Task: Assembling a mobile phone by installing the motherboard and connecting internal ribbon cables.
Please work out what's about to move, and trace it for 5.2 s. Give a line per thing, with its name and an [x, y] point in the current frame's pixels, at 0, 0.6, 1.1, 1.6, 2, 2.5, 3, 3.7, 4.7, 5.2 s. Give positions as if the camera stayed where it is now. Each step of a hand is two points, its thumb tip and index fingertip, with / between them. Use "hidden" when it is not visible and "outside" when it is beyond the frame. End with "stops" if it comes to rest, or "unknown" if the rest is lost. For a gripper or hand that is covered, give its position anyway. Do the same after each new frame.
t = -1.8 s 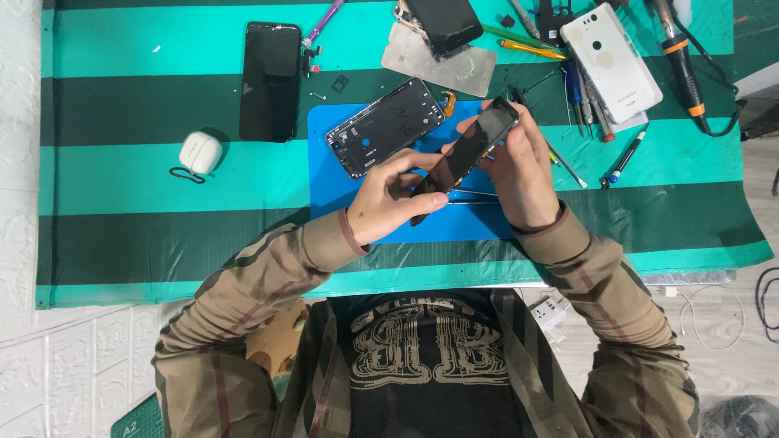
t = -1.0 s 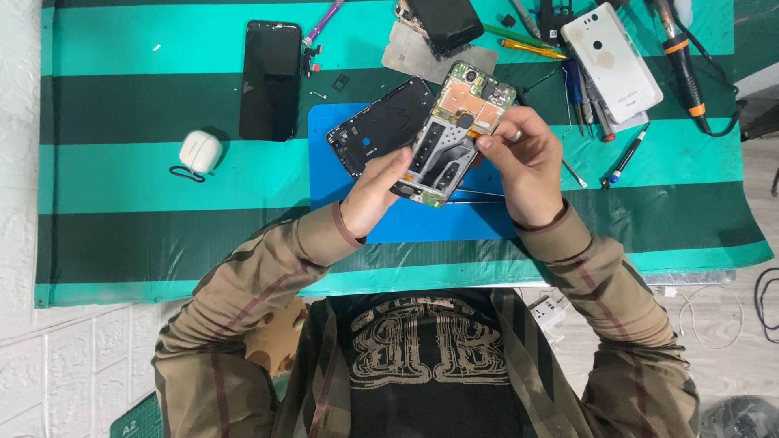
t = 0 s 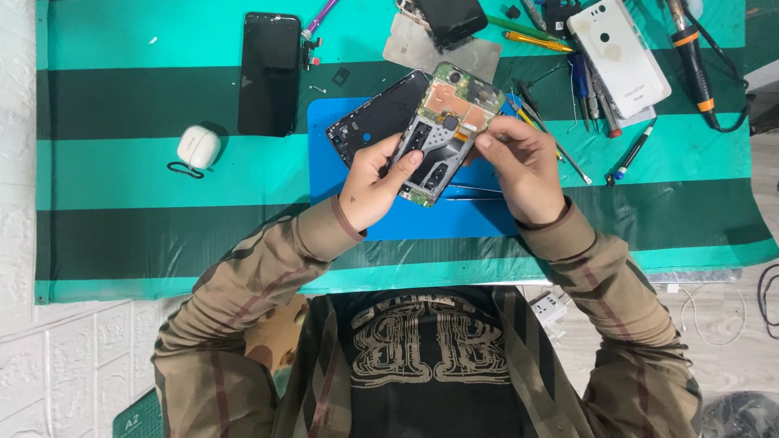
opened phone chassis with motherboard: [447, 134] [448, 138] [409, 145] [352, 99] [351, 99] [371, 107] [404, 124] [421, 129] [453, 168] [454, 168]
black ribbon cable with orange ends: hidden hidden [439, 150] [439, 150] [429, 154] [436, 145] [476, 157] [478, 148] [448, 179] [452, 179]
left hand: [424, 142]/[440, 146] [422, 149]/[438, 144] [418, 146]/[409, 123] [355, 87]/[347, 65] [336, 77]/[343, 62] [342, 82]/[365, 73] [399, 128]/[393, 73] [404, 155]/[400, 85] [436, 225]/[445, 110] [436, 231]/[447, 112]
right hand: [482, 138]/[480, 138] [486, 139]/[485, 144] [491, 126]/[460, 134] [471, 124]/[471, 126] [447, 156]/[450, 136] [465, 153]/[464, 126] [497, 132]/[511, 82] [494, 122]/[524, 78] [449, 168]/[469, 124] [448, 167]/[471, 121]

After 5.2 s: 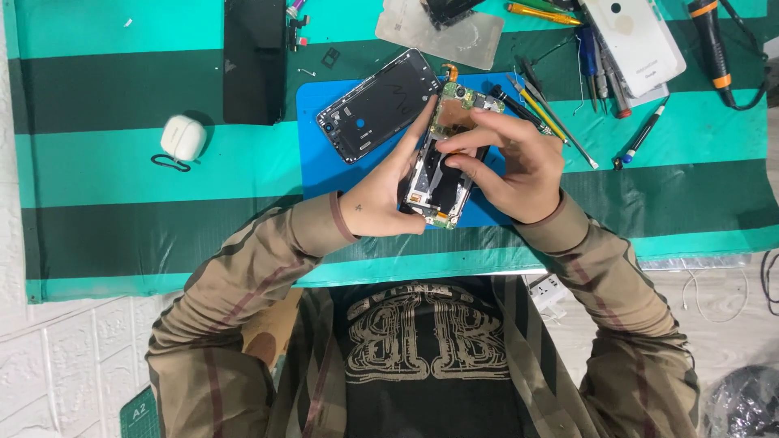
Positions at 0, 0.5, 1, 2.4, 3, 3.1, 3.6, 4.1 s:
opened phone chassis with motherboard: [452, 156] [451, 157] [434, 130] [425, 115] stops
black ribbon cable with orange ends: [447, 179] [445, 180] [428, 152] [404, 153] [418, 144] stops
left hand: [434, 223]/[444, 95] [441, 224]/[436, 100] [438, 197]/[405, 70] [432, 180]/[380, 66] [432, 180]/[381, 63] [430, 180]/[380, 64] [431, 176]/[379, 66] [432, 172]/[384, 70]
right hand: [445, 155]/[469, 105] [444, 156]/[465, 108] [490, 126]/[514, 81] [434, 187]/[449, 146] [434, 189]/[445, 143] [437, 187]/[448, 145] [437, 177]/[459, 131] [430, 166]/[442, 154]

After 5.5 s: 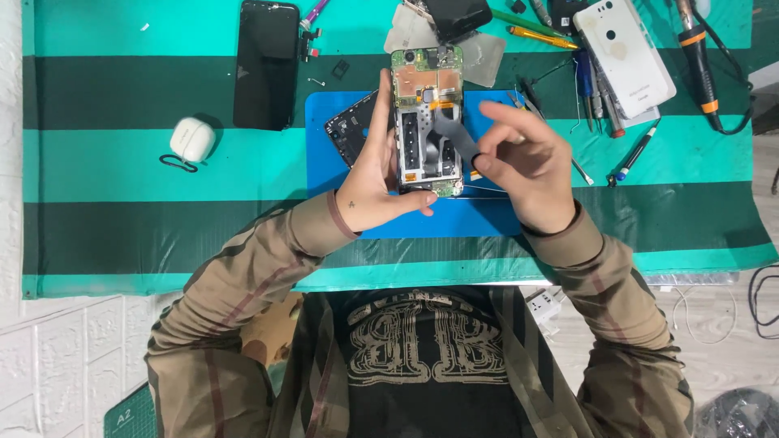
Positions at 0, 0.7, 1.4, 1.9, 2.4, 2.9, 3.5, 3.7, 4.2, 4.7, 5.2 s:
opened phone chassis with motherboard: [427, 122] [431, 122] [435, 126] [437, 128] [439, 128] [441, 128] [435, 125] [438, 125] [424, 112] [426, 130] [432, 144]
black ribbon cable with orange ends: [459, 136] [442, 153] [435, 170] [430, 173] [427, 172] [427, 170] [442, 160] [443, 158] [418, 144] [420, 155] [430, 166]
left hand: [441, 192]/[382, 75] [444, 192]/[388, 77] [445, 186]/[394, 80] [442, 183]/[397, 79] [445, 185]/[401, 83] [445, 183]/[401, 83] [444, 188]/[397, 83] [442, 183]/[399, 84] [434, 181]/[376, 73] [427, 189]/[371, 107] [435, 194]/[375, 113]
right hand: [476, 156]/[484, 108] [444, 177]/[454, 168] [437, 183]/[442, 168] [431, 187]/[440, 172] [433, 185]/[437, 170] [431, 186]/[441, 170] [432, 191]/[438, 184] [431, 187]/[441, 176] [440, 188]/[458, 150] [444, 192]/[453, 160] [445, 191]/[456, 173]

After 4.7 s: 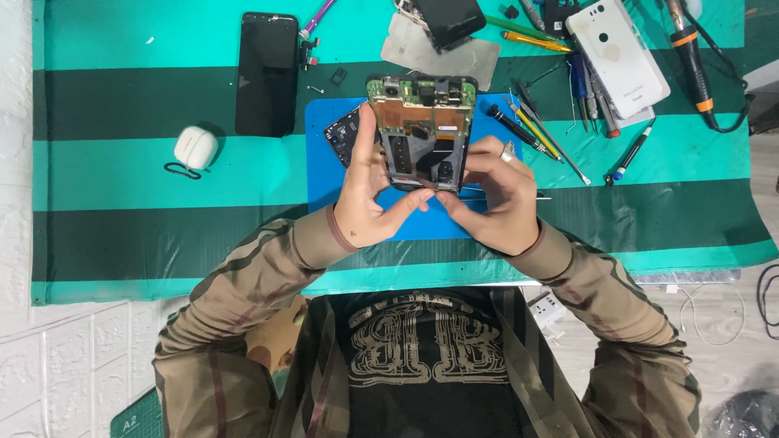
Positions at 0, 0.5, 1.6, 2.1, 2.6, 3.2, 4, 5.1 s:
opened phone chassis with motherboard: [422, 134] [429, 147] [424, 121] [426, 117] [435, 124] [443, 134] [434, 156] [431, 167]
black ribbon cable with orange ends: [416, 158] [427, 169] [427, 155] [433, 157] [445, 218] [435, 166] [426, 178] [419, 186]
left hand: [424, 192]/[367, 112] [432, 196]/[371, 118] [432, 181]/[369, 96] [430, 180]/[377, 96] [430, 183]/[390, 115] [439, 194]/[402, 93] [408, 157]/[414, 149] [401, 163]/[407, 172]
right hand: [441, 194]/[450, 163] [443, 193]/[452, 175] [448, 179]/[450, 160] [440, 167]/[446, 151] [443, 185]/[445, 183] [443, 180]/[451, 171] [432, 182]/[442, 166] [432, 184]/[446, 185]

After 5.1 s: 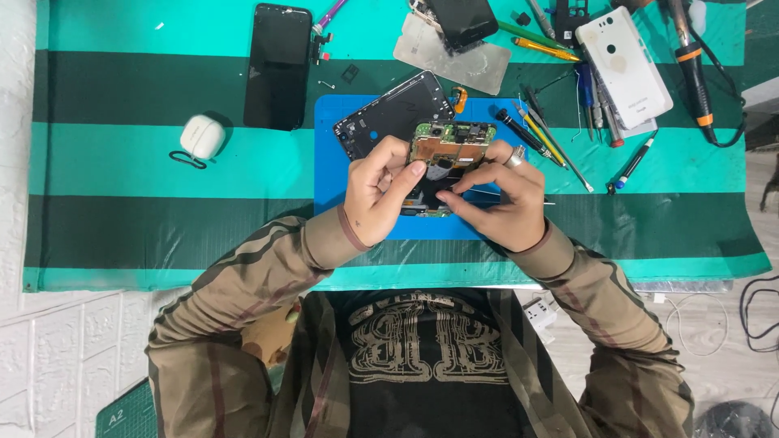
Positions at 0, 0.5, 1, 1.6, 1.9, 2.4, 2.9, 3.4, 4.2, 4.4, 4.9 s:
opened phone chassis with motherboard: [443, 168] [441, 166] [439, 165] [448, 167] [446, 168] [453, 182] [459, 183] [445, 169] [322, 67] [357, 89] [388, 111]
black ribbon cable with orange ends: [430, 186] [429, 185] [428, 185] [437, 189] [435, 190] [435, 191] [434, 192] [433, 194] [328, 84] [361, 110] [389, 130]
small orange flex cable: [460, 99] [460, 99] [460, 99] [460, 99] [460, 99] [460, 99] [460, 99] [460, 99] [460, 99] [463, 102] [479, 106]
left hand: [413, 163]/[418, 171] [417, 158]/[424, 156] [411, 158]/[419, 154] [418, 156]/[431, 153] [420, 159]/[429, 156] [421, 180]/[427, 179] [422, 186]/[430, 187] [424, 160]/[432, 162] [292, 56]/[295, 60] [331, 70]/[332, 82] [367, 94]/[353, 114]
right hand: [443, 184]/[457, 186] [458, 177]/[485, 171] [457, 182]/[487, 140] [466, 161]/[466, 154] [469, 165]/[471, 160] [466, 189]/[475, 189] [470, 181]/[472, 183] [465, 167]/[468, 163] [473, 120]/[477, 106] [463, 111]/[461, 84] [481, 109]/[490, 102]

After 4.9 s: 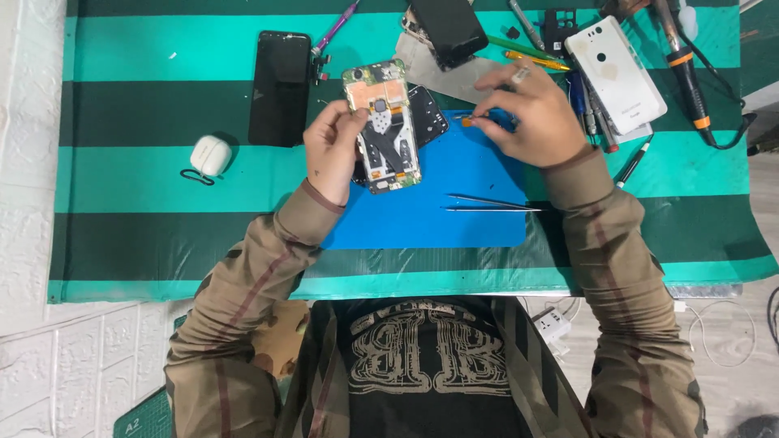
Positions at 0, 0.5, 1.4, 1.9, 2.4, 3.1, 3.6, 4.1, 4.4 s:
opened phone chassis with motherboard: [382, 127] [427, 171] [433, 165] [435, 168] [434, 171] [434, 176] stops
black ribbon cable with orange ends: [383, 145] [424, 190] [433, 188] [433, 197] [424, 198] [421, 203] stops
small orange flex cable: [467, 119] [473, 134] [449, 165] [438, 171] [435, 172] [437, 176] [438, 178] stops
left hand: [361, 112]/[349, 131] [410, 158]/[407, 155] [420, 172]/[419, 142] [421, 178]/[422, 146] [417, 174]/[421, 154] [415, 175]/[418, 164] stops
right hand: [472, 122]/[480, 114] [473, 151]/[484, 132] [453, 179]/[445, 189] [444, 195]/[427, 204] [443, 200]/[419, 204] [435, 207]/[418, 211] [429, 202]/[417, 211] [429, 208]/[417, 210] [430, 213]/[414, 212]

